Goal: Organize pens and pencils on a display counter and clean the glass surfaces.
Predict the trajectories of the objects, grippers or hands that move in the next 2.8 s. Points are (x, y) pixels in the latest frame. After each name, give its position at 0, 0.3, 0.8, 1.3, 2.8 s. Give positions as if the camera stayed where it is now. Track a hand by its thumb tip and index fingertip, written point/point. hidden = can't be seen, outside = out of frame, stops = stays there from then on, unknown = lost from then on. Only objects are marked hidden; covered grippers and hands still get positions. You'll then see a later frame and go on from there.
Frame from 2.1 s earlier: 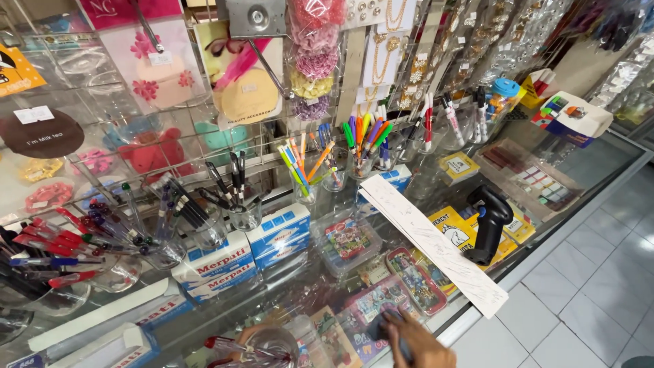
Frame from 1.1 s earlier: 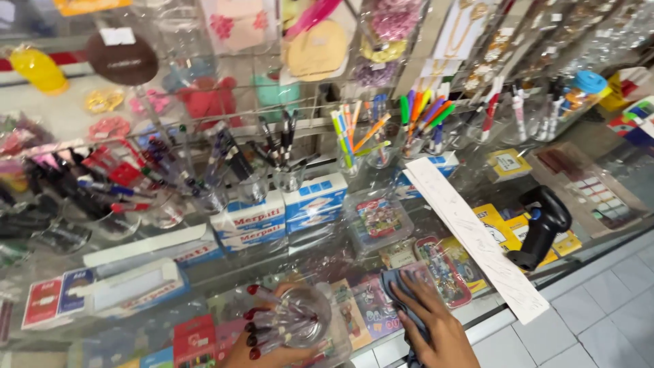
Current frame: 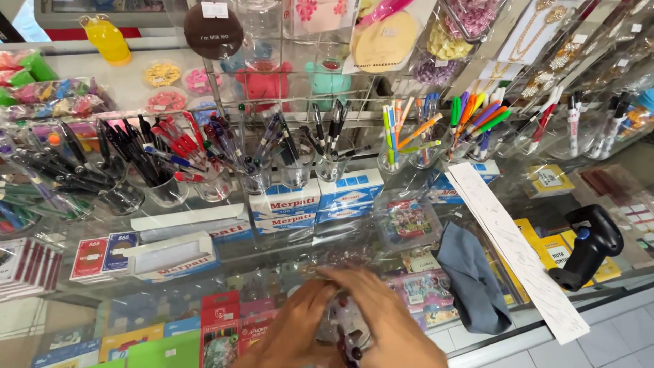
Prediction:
blue-gray cleaning cloth: (472, 278) (472, 278) (472, 278) (472, 278) (331, 291)
clear glass pen cup: (341, 325) (343, 328) (344, 330) (344, 327) (311, 310)
bunch of clear pens with dark red caps: (349, 337) (385, 310) (463, 263) (379, 246) (398, 259)
left hand: (344, 346)/(336, 285) (348, 352)/(340, 291) (358, 348)/(343, 291) (357, 343)/(343, 291) (325, 310)/(322, 267)
right hand: (340, 351)/(328, 270) (342, 313)/(348, 308) (454, 241)/(448, 244) (383, 262)/(384, 237) (376, 336)/(357, 301)

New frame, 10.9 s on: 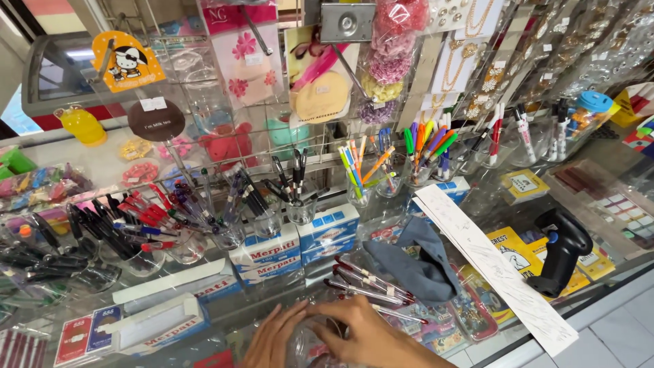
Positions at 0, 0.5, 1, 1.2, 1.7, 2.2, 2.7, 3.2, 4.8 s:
clear glass pen cup: (313, 344) (308, 342) (305, 340) (308, 342) (321, 347) (321, 347) (323, 349) (322, 341) outside
bunch of clear pens with dark red caps: (373, 289) (344, 280) (343, 282) (346, 277) (371, 284) (329, 311) (325, 320) (319, 311) (290, 364)
right hand: (318, 323)/(305, 308) (341, 308)/(355, 247) (353, 302)/(360, 282) (362, 289)/(362, 271) (384, 260)/(370, 253) (320, 307)/(313, 303) (335, 283)/(321, 252) (343, 367)/(323, 301) outside

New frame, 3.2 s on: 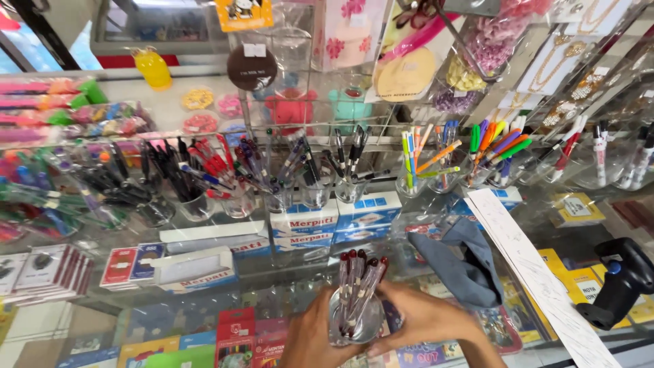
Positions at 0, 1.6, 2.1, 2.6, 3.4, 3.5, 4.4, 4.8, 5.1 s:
clear glass pen cup: (356, 318) outside hidden hidden hidden hidden hidden hidden hidden
bunch of clear pens with dark red caps: (357, 289) (322, 331) hidden hidden hidden hidden hidden hidden hidden
right hand: (374, 347)/(361, 280) outside outside/(394, 362) outside outside outside outside outside outside

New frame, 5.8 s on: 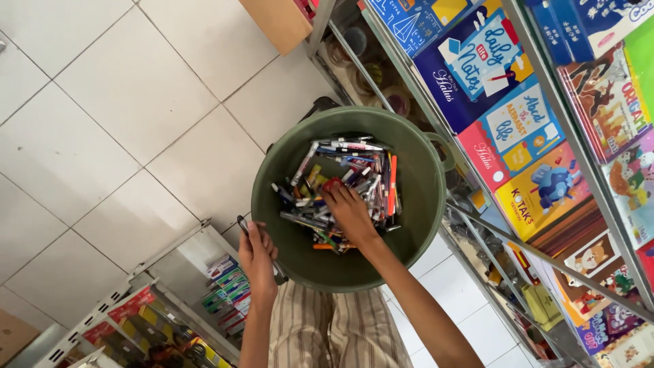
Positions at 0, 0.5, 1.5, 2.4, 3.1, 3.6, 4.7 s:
handful of clear ballpoint pens: (259, 243) (258, 242) (319, 223) (292, 234) (293, 230) (276, 239) (278, 237)
left hand: (250, 224)/(265, 228) (249, 222)/(265, 226) (326, 219)/(324, 218) (297, 219)/(301, 227) (292, 218)/(299, 222) (277, 222)/(285, 233) (280, 220)/(286, 232)
right hand: (340, 209)/(325, 191) (349, 211)/(354, 193) (332, 229)/(330, 217) (366, 167)/(360, 159) (330, 227)/(325, 218) (356, 172)/(350, 150) (371, 199)/(399, 184)

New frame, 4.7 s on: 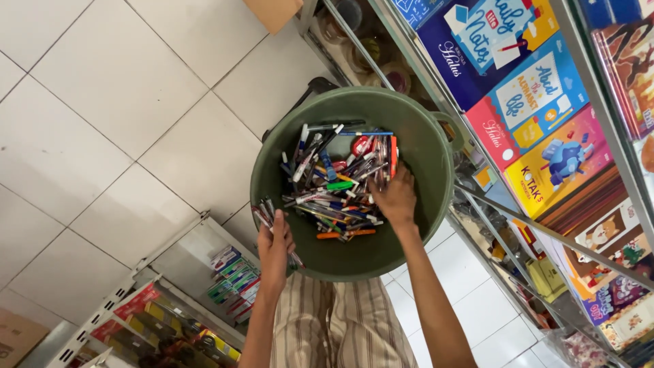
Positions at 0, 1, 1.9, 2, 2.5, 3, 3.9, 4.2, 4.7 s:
handful of clear ballpoint pens: (278, 230) (278, 231) (279, 229) (280, 229) (283, 224) (284, 223) (311, 226) (301, 228) (299, 231)
bright orange pen: (393, 157) (364, 156) (369, 153) (376, 152) (384, 150) stops
left hand: (278, 213)/(287, 224) (280, 215)/(287, 227) (281, 213)/(286, 227) (282, 213)/(286, 228) (285, 213)/(290, 208) (284, 212)/(292, 212) (315, 219)/(319, 224) (301, 215)/(303, 231) (302, 215)/(302, 232)
right hand: (371, 181)/(399, 162) (354, 168)/(350, 165) (377, 163)/(373, 148) (386, 160)/(382, 145) (395, 176)/(397, 162) (362, 199)/(388, 189) (355, 266)/(349, 258) (365, 222)/(363, 215) (352, 164)/(360, 162)

